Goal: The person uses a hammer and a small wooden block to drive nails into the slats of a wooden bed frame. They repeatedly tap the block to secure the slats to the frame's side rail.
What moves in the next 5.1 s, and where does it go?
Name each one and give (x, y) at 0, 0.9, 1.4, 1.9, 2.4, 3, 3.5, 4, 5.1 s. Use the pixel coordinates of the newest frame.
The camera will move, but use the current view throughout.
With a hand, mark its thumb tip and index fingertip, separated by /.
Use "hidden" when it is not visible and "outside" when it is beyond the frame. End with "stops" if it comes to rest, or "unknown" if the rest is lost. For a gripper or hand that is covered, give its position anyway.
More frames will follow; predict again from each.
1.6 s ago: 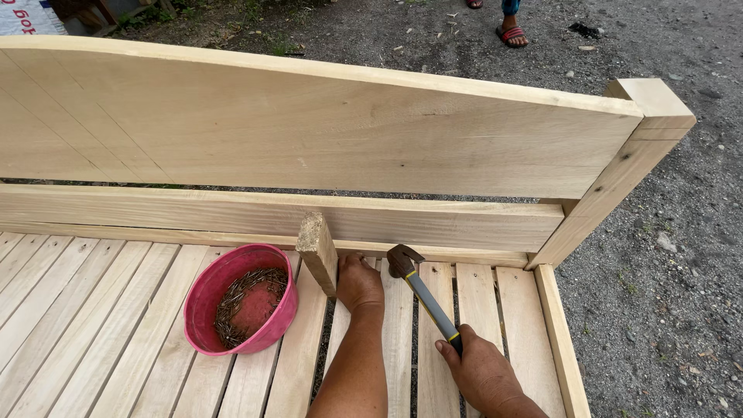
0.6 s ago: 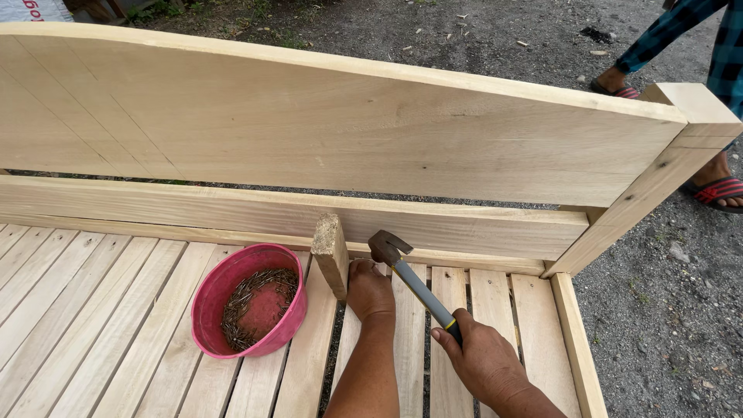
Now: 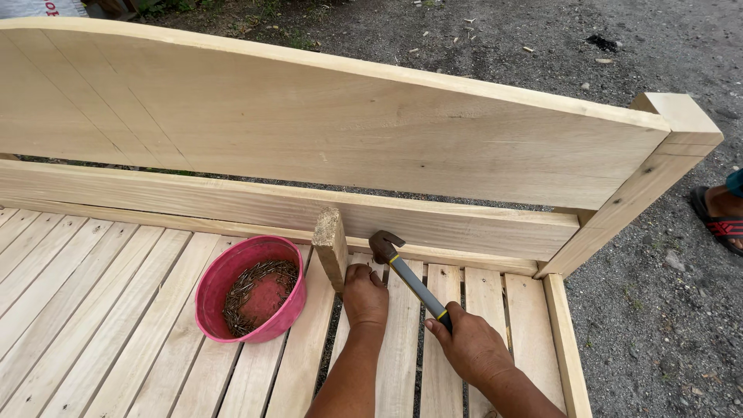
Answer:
small wooden block: (332, 247) (332, 247) (332, 247) (332, 247) (332, 247) (332, 247) (332, 247) (332, 247) (335, 226)
left hand: (373, 273)/(373, 271) (391, 303)/(389, 293) (388, 302)/(387, 295) (383, 309)/(381, 302) (384, 312)/(381, 301) (384, 311)/(383, 301) (383, 316)/(382, 304) (383, 311)/(382, 301) (364, 226)/(347, 207)

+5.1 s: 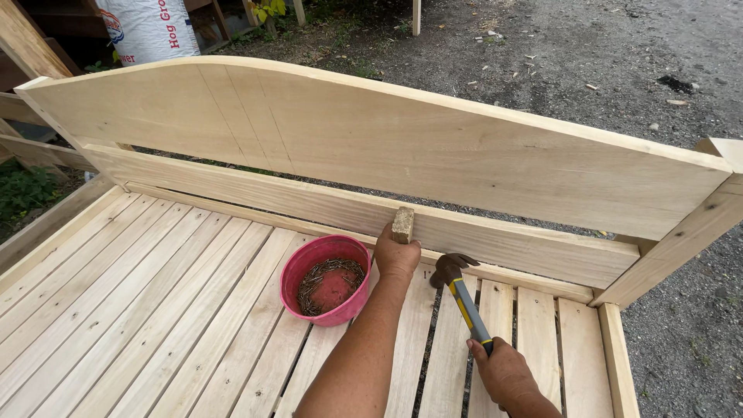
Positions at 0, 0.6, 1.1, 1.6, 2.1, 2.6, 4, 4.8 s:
claw hammer with grey and yellow handle: (470, 311) (472, 318) (464, 308) (469, 309) (470, 312) (470, 313) (465, 329) (465, 340)
small wooden block: (402, 232) (409, 241) (414, 258) (413, 256) (412, 253) (399, 291) (400, 304) (348, 292)
pink plastic bowl of nails: (326, 280) (326, 280) (326, 280) (326, 280) (326, 280) (326, 280) (326, 280) (305, 273)
left hand: (419, 240)/(404, 221) (428, 247)/(413, 229) (429, 237)/(424, 230) (424, 238)/(429, 238) (417, 264)/(425, 257) (405, 308)/(411, 292) (407, 352)/(385, 319) (349, 337)/(336, 312)
right hand: (468, 341)/(486, 366) (470, 347)/(490, 370) (464, 335)/(485, 357) (467, 340)/(489, 363) (469, 342)/(489, 365) (469, 342)/(489, 365) (451, 339)/(474, 374) (456, 356)/(479, 383)

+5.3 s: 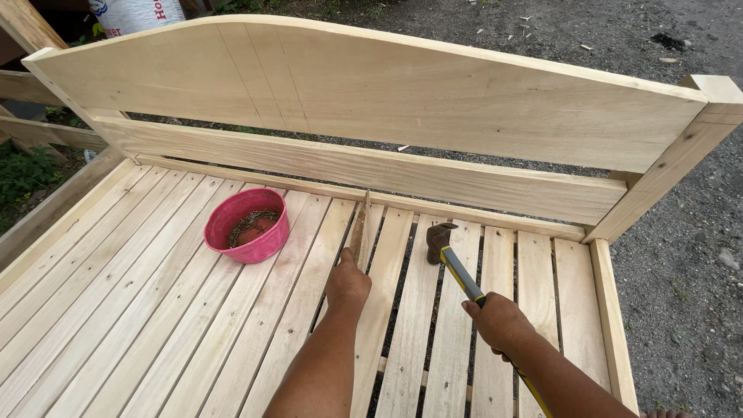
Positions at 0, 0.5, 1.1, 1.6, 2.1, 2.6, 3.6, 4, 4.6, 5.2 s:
claw hammer with grey and yellow handle: (469, 286) (464, 280) (466, 282) (457, 264) (404, 219) (428, 225) (432, 192) (438, 223) (443, 223) (426, 287)
small wooden block: (361, 232) (369, 240) (356, 222) (363, 206) (365, 219) (370, 206) (374, 194) (375, 200) (379, 203) (384, 200)
left hand: (354, 278)/(345, 255) (355, 277)/(351, 259) (349, 202)/(344, 184) (364, 189)/(347, 177) (380, 198)/(370, 187) (385, 206)/(376, 193) (386, 207)/(378, 195) (387, 212)/(379, 198) (390, 214)/(384, 204) (392, 217)/(386, 203)
right hand: (465, 305)/(484, 323) (460, 297)/(480, 319) (463, 301)/(482, 320) (450, 289)/(469, 302) (409, 254)/(429, 263) (425, 251)/(444, 263) (432, 238)/(449, 233) (440, 269)/(455, 262) (450, 266)/(465, 261) (436, 326)/(449, 327)

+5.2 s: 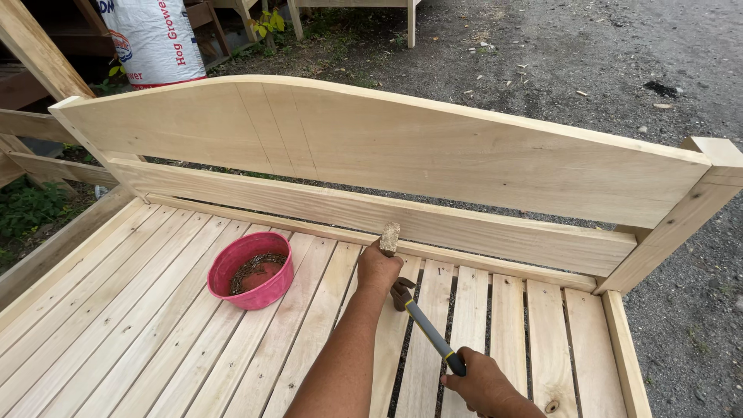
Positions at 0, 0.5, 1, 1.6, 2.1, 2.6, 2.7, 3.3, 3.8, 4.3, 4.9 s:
claw hammer with grey and yellow handle: (433, 334) (447, 343) (449, 331) (459, 257) (464, 282) (448, 317) (447, 311) (446, 288) (446, 278) (449, 285) (443, 268)
small wooden block: (389, 243) (386, 240) (405, 246) (381, 241) (385, 242) stops
left hand: (397, 260)/(391, 245) (396, 258)/(389, 255) (406, 261)/(398, 253) (392, 259)/(384, 254) (394, 260)/(388, 257) (396, 264)/(391, 259) stops
right hand: (444, 378)/(458, 380) (462, 410)/(473, 391) (466, 390)/(483, 393) (452, 320)/(471, 331) (467, 341)/(485, 347) (464, 375)/(478, 372) (462, 369)/(477, 370) (460, 339)/(474, 340) (455, 332)/(471, 336) (462, 336)/(478, 341) (454, 324)/(469, 328)

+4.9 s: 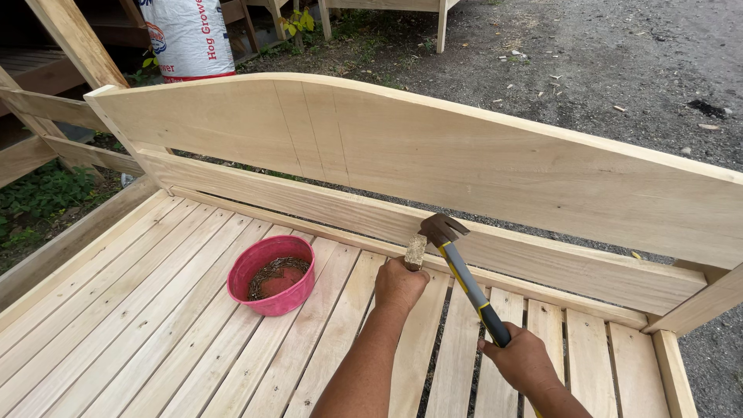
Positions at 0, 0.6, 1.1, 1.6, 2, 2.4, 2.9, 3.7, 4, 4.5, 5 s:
claw hammer with grey and yellow handle: (470, 287) (476, 291) (480, 317) (493, 265) (471, 312) (475, 315) (474, 283) (476, 344) (472, 361) stops
small wooden block: (414, 255) (415, 255) (414, 254) (416, 256) (415, 253) (416, 253) (415, 252) (394, 323) (391, 321) (384, 280) (383, 275)
left hand: (425, 277)/(419, 275) (424, 275)/(418, 272) (424, 275)/(418, 273) (425, 276)/(418, 273) (427, 275)/(419, 270) (427, 273)/(419, 271) (425, 273)/(417, 270) (410, 329)/(404, 290) (416, 322)/(398, 289) (403, 282)/(389, 264) (397, 273)/(381, 250)
right hand: (479, 348)/(494, 354) (486, 352)/(504, 360) (489, 378)/(509, 386) (484, 330)/(499, 341) (486, 371)/(502, 375) (489, 373)/(502, 375) (483, 347)/(497, 348) (483, 407)/(499, 409) outside outside outside

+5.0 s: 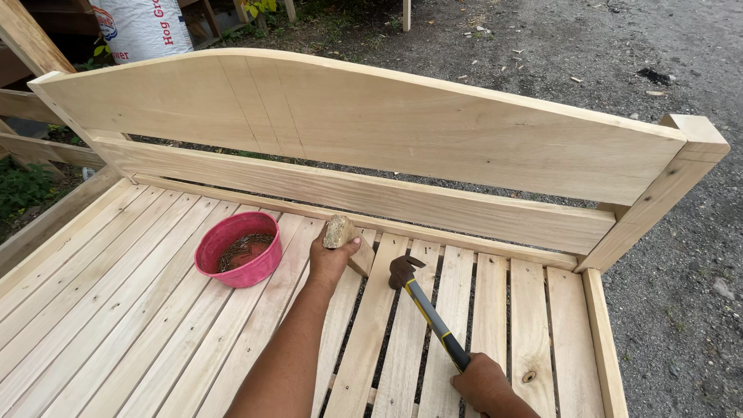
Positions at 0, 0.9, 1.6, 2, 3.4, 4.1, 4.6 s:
claw hammer with grey and yellow handle: (434, 320) (430, 324) (434, 328) (437, 329) (438, 324) (384, 219) (367, 197)
small wooden block: (348, 244) (393, 257) (364, 247) (349, 249) (313, 233) (328, 224) (326, 229)
left hand: (360, 241)/(346, 221) (388, 262)/(384, 230) (376, 265)/(373, 229) (369, 266)/(366, 230) (316, 232)/(305, 203) (337, 223)/(333, 204) (338, 228)/(333, 211)
right hand: (454, 382)/(463, 376) (446, 386)/(458, 378) (444, 391)/(458, 377) (441, 393)/(461, 379) (440, 388)/(459, 374) (392, 284)/(406, 290) (389, 270)/(405, 273)

